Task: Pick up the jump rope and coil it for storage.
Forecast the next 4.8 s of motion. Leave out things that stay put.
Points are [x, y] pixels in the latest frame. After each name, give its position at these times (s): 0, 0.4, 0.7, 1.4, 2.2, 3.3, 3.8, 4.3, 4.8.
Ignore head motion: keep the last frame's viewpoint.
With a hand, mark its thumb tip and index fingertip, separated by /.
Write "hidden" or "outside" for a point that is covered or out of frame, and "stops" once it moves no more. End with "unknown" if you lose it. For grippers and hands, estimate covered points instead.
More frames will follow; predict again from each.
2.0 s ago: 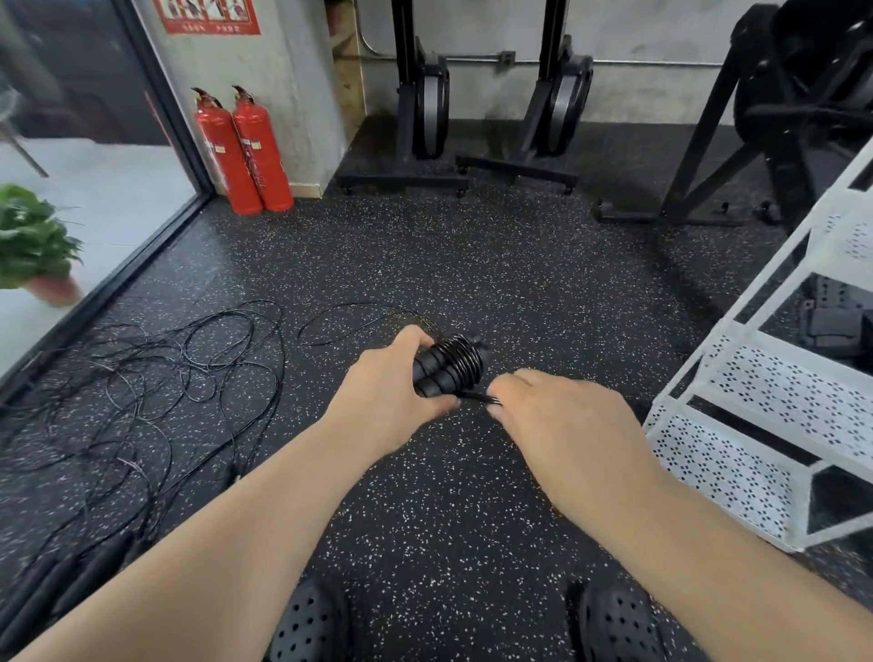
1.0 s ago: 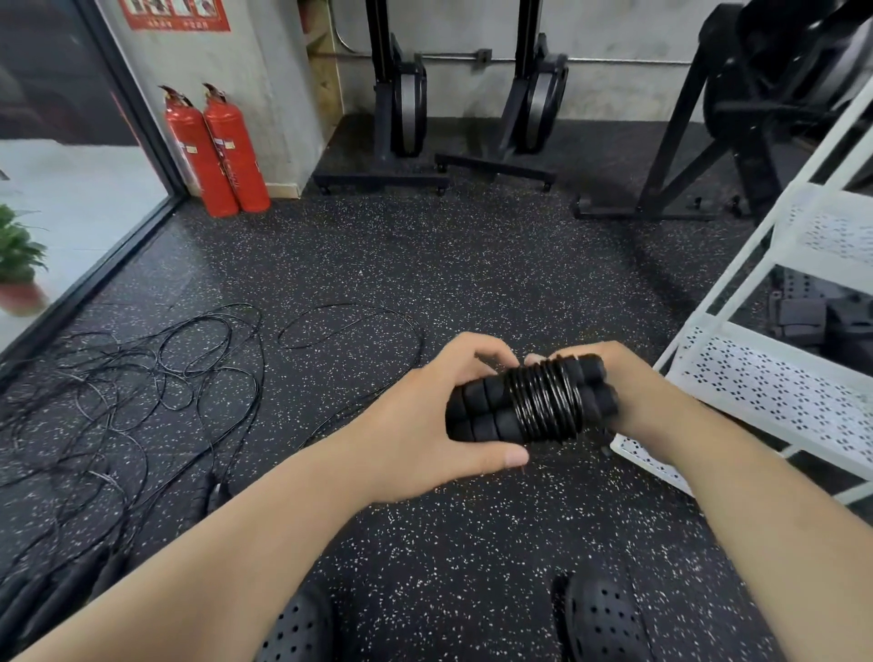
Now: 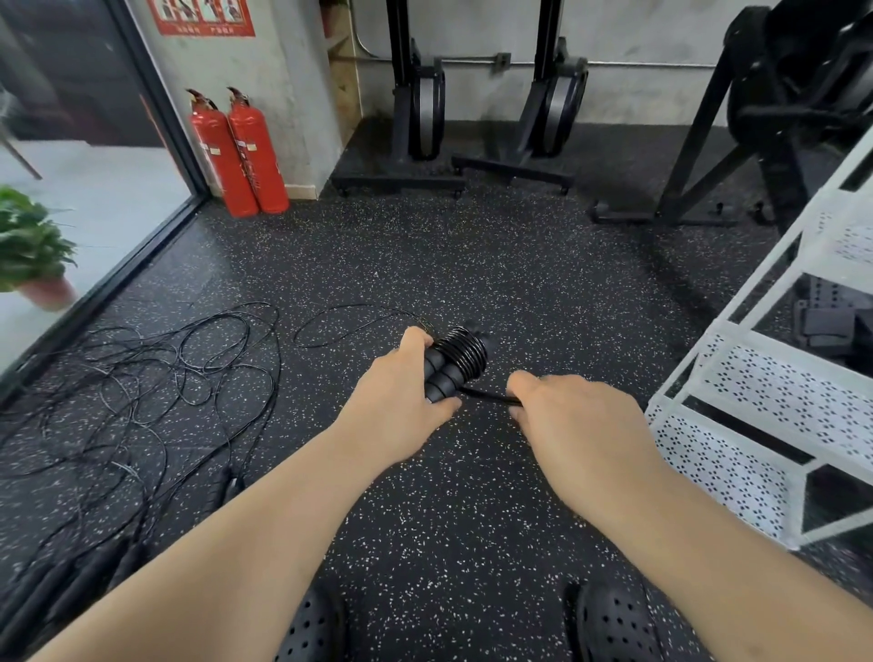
black jump rope: [452, 364] [493, 440] [525, 481] [545, 397] [475, 361] [513, 381] [502, 402] [480, 398] [447, 375]
left hand: [459, 401]/[435, 349] [467, 473]/[487, 413] [481, 503]/[529, 383] [524, 458]/[534, 358] [488, 399]/[454, 355] [495, 405]/[488, 338] [505, 346]/[509, 333] [491, 330]/[486, 341] [461, 324]/[452, 352]
right hand: [528, 406]/[530, 404] [508, 422]/[517, 418] [526, 434]/[543, 424] [560, 429]/[564, 446] [510, 405]/[528, 418] [523, 353]/[539, 358] [507, 326]/[521, 335] [528, 330]/[524, 329] [462, 417]/[467, 410]

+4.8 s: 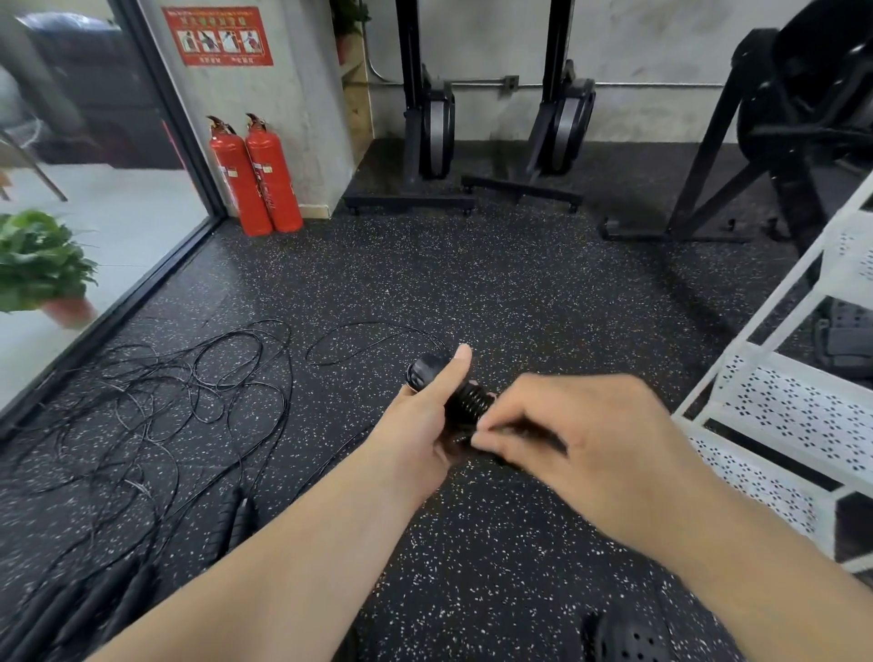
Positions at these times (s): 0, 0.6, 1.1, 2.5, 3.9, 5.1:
black jump rope: [464, 403] [507, 418] [497, 405] [520, 390] [505, 386] [500, 388]
left hand: [477, 350]/[467, 376] [527, 376]/[510, 359] [504, 362]/[506, 340] [482, 330]/[537, 343] [510, 338]/[525, 341] [509, 329]/[511, 351]
right hand: [482, 450]/[487, 443] [568, 328]/[571, 328] [532, 351]/[528, 350] [532, 344]/[551, 323] [525, 349]/[523, 342] [532, 351]/[528, 345]

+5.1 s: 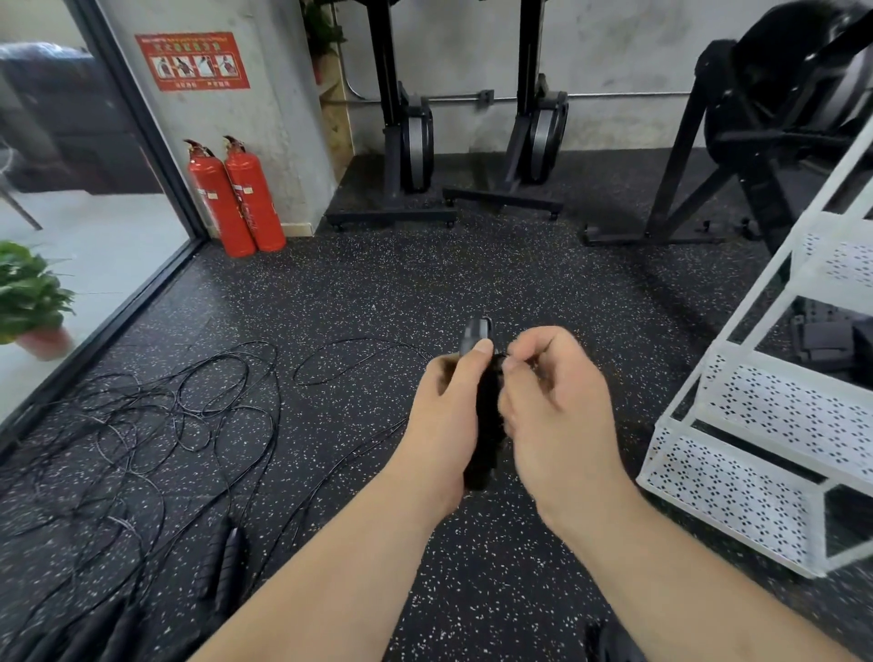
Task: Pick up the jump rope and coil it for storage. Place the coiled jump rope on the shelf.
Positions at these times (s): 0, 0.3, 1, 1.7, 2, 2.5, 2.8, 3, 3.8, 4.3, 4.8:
black jump rope: [486, 405] [466, 397] [466, 404] [537, 393] [619, 395] outside outside outside outside outside outside
left hand: [491, 346]/[496, 366] [471, 339]/[483, 349] [485, 330]/[468, 351] [513, 324]/[521, 342] [575, 335]/[592, 338] [794, 379]/[800, 366] outside outside outside outside outside
right hand: [515, 367]/[511, 362] [484, 359]/[490, 351] [501, 378]/[495, 372] [568, 347]/[568, 331] [639, 353]/[614, 340] outside/[866, 349] outside outside outside outside outside

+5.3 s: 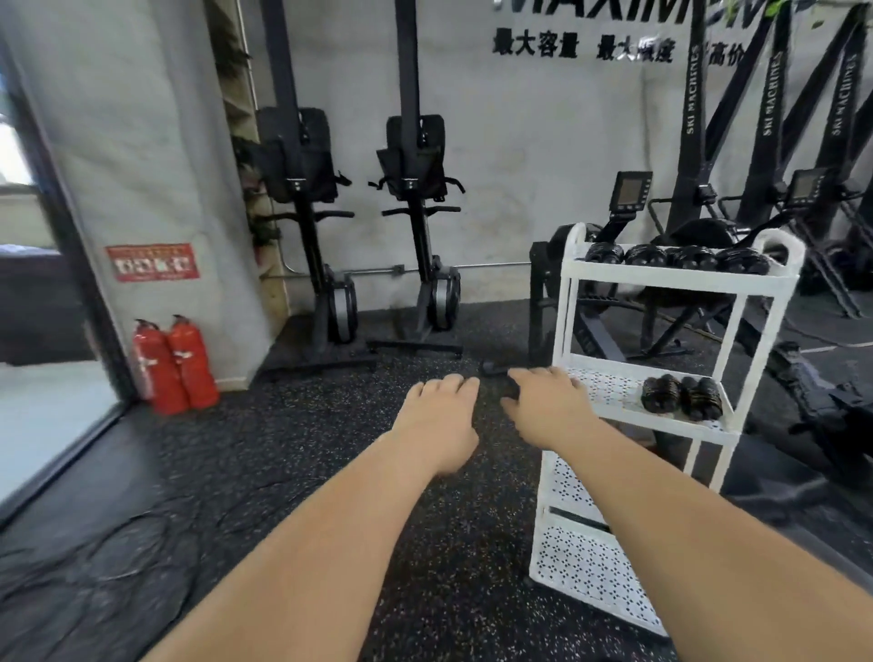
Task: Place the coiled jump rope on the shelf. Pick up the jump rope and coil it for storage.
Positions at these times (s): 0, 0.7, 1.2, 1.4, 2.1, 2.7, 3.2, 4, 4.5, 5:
black jump rope: outside outside outside outside outside outside [178, 512] [308, 474] [349, 483] [334, 491]
left hand: [471, 424]/[472, 370] [145, 580]/[140, 514] outside/[55, 639] outside outside outside [195, 505]/[168, 508] [334, 493]/[298, 458] [365, 505]/[345, 465] [338, 510]/[323, 466]
right hand: [502, 395]/[513, 368] [194, 555]/[213, 498] [124, 647]/[136, 599] outside/[137, 625] outside outside [153, 559]/[178, 520] [321, 556]/[319, 525] [363, 476]/[359, 469] [339, 491]/[341, 484]

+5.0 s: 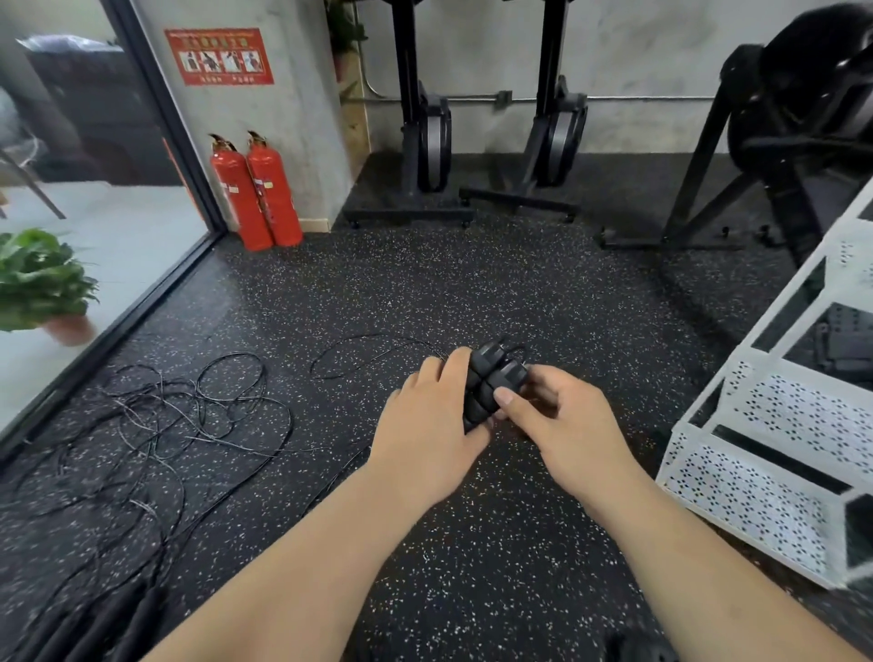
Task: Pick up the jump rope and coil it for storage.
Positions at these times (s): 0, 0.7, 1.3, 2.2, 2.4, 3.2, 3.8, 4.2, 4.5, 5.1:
black jump rope: [488, 386] [497, 419] [477, 389] [505, 408] [442, 369] [463, 391] [465, 395] [461, 392] [498, 413] [502, 423]
left hand: [492, 412]/[471, 347] [489, 444]/[482, 385] [517, 413]/[527, 361] [541, 426]/[548, 386] [477, 381]/[475, 341] [497, 400]/[493, 369] [500, 399]/[497, 371] [496, 394]/[490, 363] [538, 423]/[530, 392] [539, 429]/[530, 409]
right hand: [501, 391]/[501, 379] [541, 412]/[511, 406] [575, 353]/[562, 355] [536, 387]/[522, 394] [557, 396]/[562, 424] [590, 377]/[584, 399] [580, 378]/[566, 397] [571, 392]/[576, 419] [556, 393]/[564, 419] [546, 401]/[560, 432]

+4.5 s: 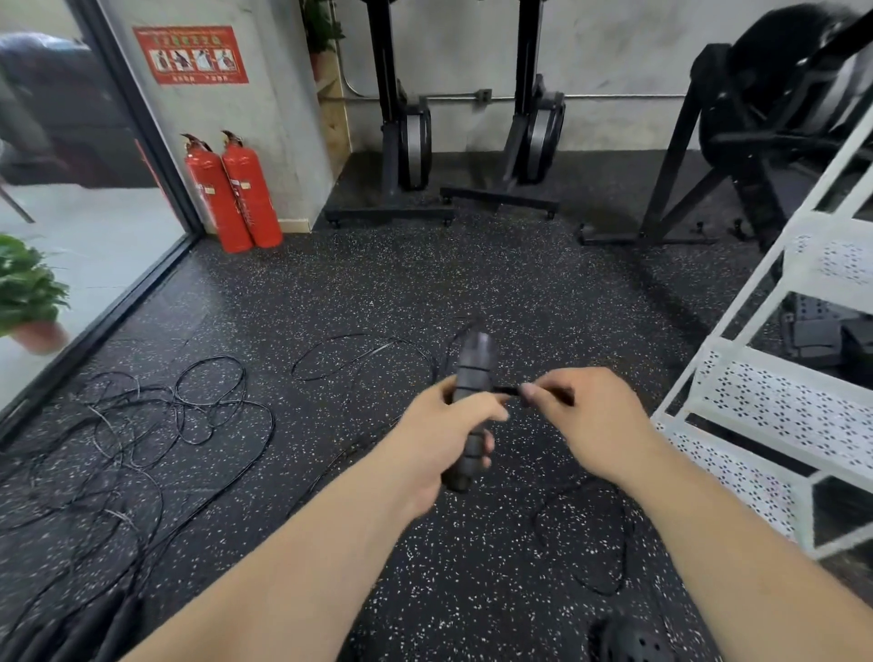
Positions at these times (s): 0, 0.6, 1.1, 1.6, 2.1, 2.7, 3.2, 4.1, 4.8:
black jump rope: [469, 407] [473, 416] [448, 402] [430, 392] [402, 378] [470, 416] [482, 395] [427, 378] [482, 358]
left hand: [506, 415]/[500, 385] [508, 421]/[501, 402] [483, 404]/[475, 384] [463, 390]/[457, 370] [434, 374]/[431, 354] [478, 449]/[476, 421] [475, 419]/[488, 351] [458, 350]/[451, 356] [484, 340]/[450, 345]
right hand: [525, 386]/[533, 410] [516, 394]/[529, 424] [521, 393]/[527, 422] [525, 394]/[521, 418] [532, 404]/[522, 390] [534, 373]/[533, 372] [537, 346]/[512, 337] [471, 388]/[454, 374] [520, 355]/[498, 353]

